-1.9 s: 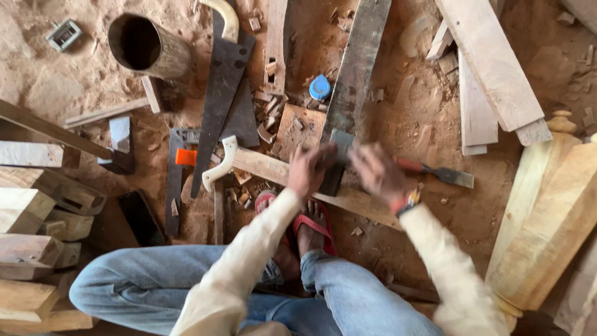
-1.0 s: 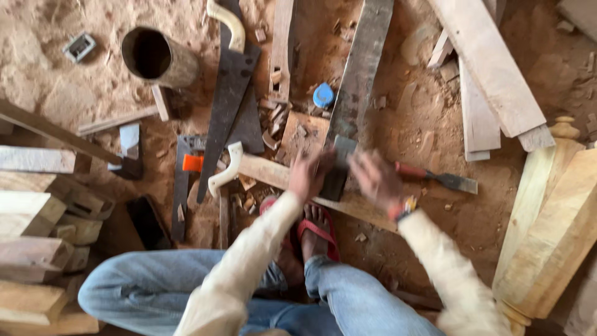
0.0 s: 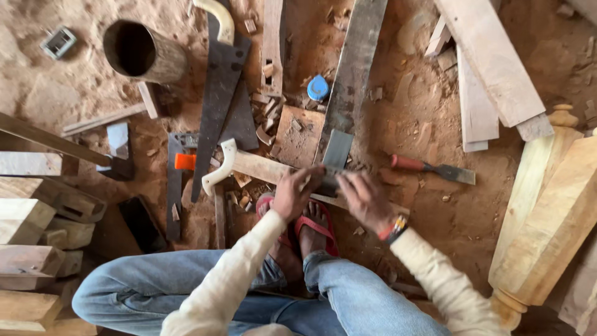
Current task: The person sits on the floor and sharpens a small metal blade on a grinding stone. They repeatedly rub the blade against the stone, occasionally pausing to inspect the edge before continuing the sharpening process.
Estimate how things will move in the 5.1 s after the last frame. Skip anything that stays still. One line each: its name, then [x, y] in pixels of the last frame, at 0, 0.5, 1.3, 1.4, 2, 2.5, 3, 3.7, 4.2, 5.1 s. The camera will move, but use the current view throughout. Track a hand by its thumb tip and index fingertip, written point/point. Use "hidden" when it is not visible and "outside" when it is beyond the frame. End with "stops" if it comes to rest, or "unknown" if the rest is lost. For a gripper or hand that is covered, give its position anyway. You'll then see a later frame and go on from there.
small metal blade: [331, 174] [330, 177] [338, 153] [331, 186] [336, 159] [334, 150] [329, 139] [328, 136] [316, 181] [314, 180]
left hand: [319, 177]/[323, 164] [317, 180]/[320, 165] [327, 160]/[331, 145] [319, 188]/[323, 171] [320, 163]/[325, 149] [318, 156]/[322, 142] [319, 150]/[320, 133] [328, 139]/[316, 120] [328, 166]/[319, 155] [323, 165]/[311, 143]
right hand: [337, 183]/[338, 170] [336, 189]/[338, 172] [349, 170]/[347, 156] [342, 192]/[342, 176] [346, 173]/[344, 159] [342, 166]/[342, 151] [340, 158]/[338, 143] [327, 175]/[332, 156] [314, 229]/[319, 196] [306, 235]/[320, 184]

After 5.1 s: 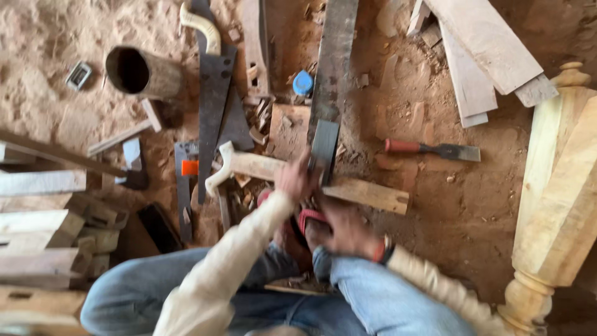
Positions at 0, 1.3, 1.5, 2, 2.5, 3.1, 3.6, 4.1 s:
small metal blade: [314, 175] [321, 164] [323, 155] [330, 129] [329, 124] [325, 156] [320, 165] [321, 163]
left hand: [324, 159]/[311, 140] [327, 146]/[313, 127] [330, 142]/[317, 128] [334, 124]/[317, 104] [334, 114]/[317, 108] [331, 136]/[310, 113] [331, 143]/[309, 119] [327, 139]/[306, 117]
right hand: [309, 229]/[318, 177] [308, 218]/[319, 167] [312, 212]/[320, 174] [313, 192]/[324, 149] [318, 194]/[325, 148] [309, 213]/[322, 158] [309, 213]/[322, 159] [305, 213]/[317, 163]

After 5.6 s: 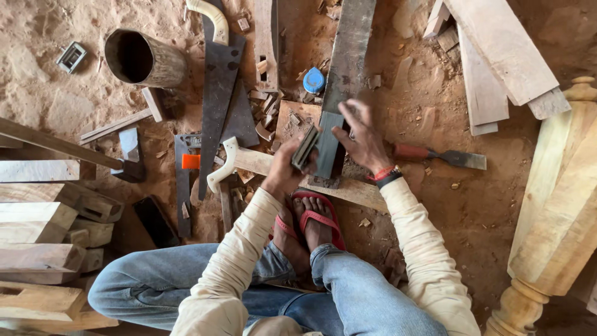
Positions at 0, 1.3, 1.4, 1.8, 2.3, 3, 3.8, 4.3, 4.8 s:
small metal blade: [305, 147] [326, 159] [332, 118] [333, 108] [336, 94] [322, 150] [325, 136] [328, 144] [327, 149]
blue-grey sharpening stone: [327, 145] [338, 120] stops
left hand: [303, 137]/[320, 129] [329, 144]/[313, 119] [336, 115]/[321, 93] [338, 95]/[321, 73] [341, 86]/[324, 61] [327, 137]/[318, 118] [330, 125]/[317, 98] [332, 129]/[322, 101] [334, 127]/[319, 106]
right hand: [337, 131]/[345, 104] [310, 198]/[328, 150] [312, 174]/[330, 124] [319, 160]/[324, 140] [316, 143]/[332, 96] [302, 199]/[325, 151] [305, 184]/[327, 136] [304, 191]/[328, 139] [302, 194]/[328, 143]

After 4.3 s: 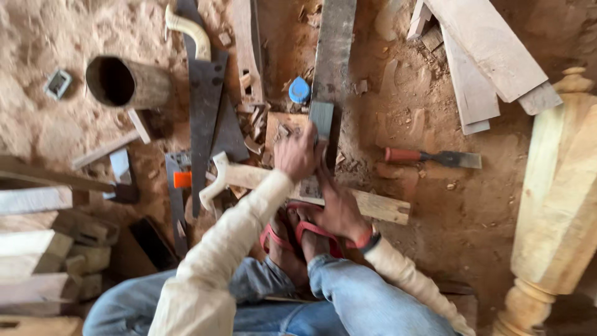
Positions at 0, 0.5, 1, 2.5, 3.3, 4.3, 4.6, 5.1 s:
small metal blade: [319, 152] [319, 157] [321, 142] [327, 86] [327, 128] [329, 89] [328, 136] [326, 137]
left hand: [324, 135]/[311, 108] [325, 133]/[309, 113] [327, 126]/[313, 97] [332, 74]/[312, 55] [330, 117]/[315, 99] [338, 74]/[320, 61] [333, 123]/[319, 108] [330, 121]/[316, 98]
right hand: [297, 202]/[317, 149] [296, 205]/[319, 151] [307, 194]/[320, 142] [312, 138]/[324, 91] [310, 181]/[320, 132] [315, 140]/[324, 90] [317, 182]/[325, 135] [309, 189]/[324, 137]

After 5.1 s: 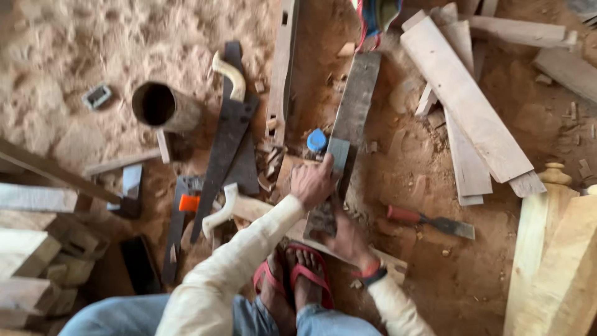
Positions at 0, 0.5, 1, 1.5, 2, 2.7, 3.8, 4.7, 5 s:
small metal blade: [334, 187] [335, 181] [340, 170] [342, 156] [345, 146] [335, 192] [339, 172] [332, 185] [334, 184]
left hand: [338, 174]/[329, 150] [340, 170]/[329, 147] [341, 157]/[333, 136] [342, 143]/[337, 130] [348, 137]/[337, 118] [340, 176]/[328, 159] [342, 159]/[330, 138] [338, 168]/[324, 143] [340, 171]/[326, 149]
right hand: [311, 234]/[333, 187] [318, 225]/[333, 182] [321, 212]/[342, 176] [319, 200]/[335, 156] [322, 191]/[340, 149] [311, 237]/[335, 194] [317, 213]/[341, 176] [308, 230]/[337, 188] [308, 233]/[335, 186]

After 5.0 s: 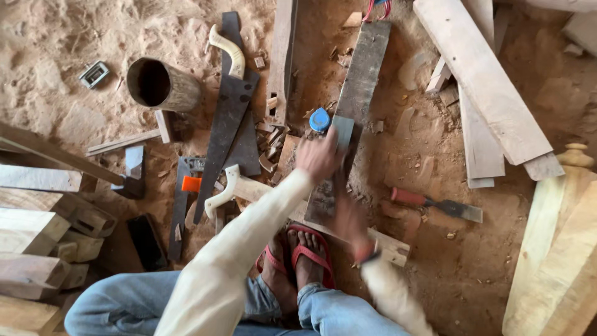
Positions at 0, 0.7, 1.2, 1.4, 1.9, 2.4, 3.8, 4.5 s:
small metal blade: [339, 164] [347, 130] [361, 107] [362, 110] [364, 107] [360, 118] [363, 143] [361, 141]
left hand: [345, 151]/[331, 128] [354, 117]/[339, 103] [362, 95]/[344, 78] [361, 98]/[345, 85] [364, 97]/[348, 84] [361, 103]/[347, 89] [360, 133]/[350, 118] [357, 132]/[347, 122]
right hand: [311, 213]/[339, 167] [323, 172]/[340, 131] [350, 114]/[368, 88] [349, 120]/[368, 93] [353, 114]/[367, 92] [350, 121]/[362, 96] [354, 152]/[370, 125] [354, 150]/[363, 124]

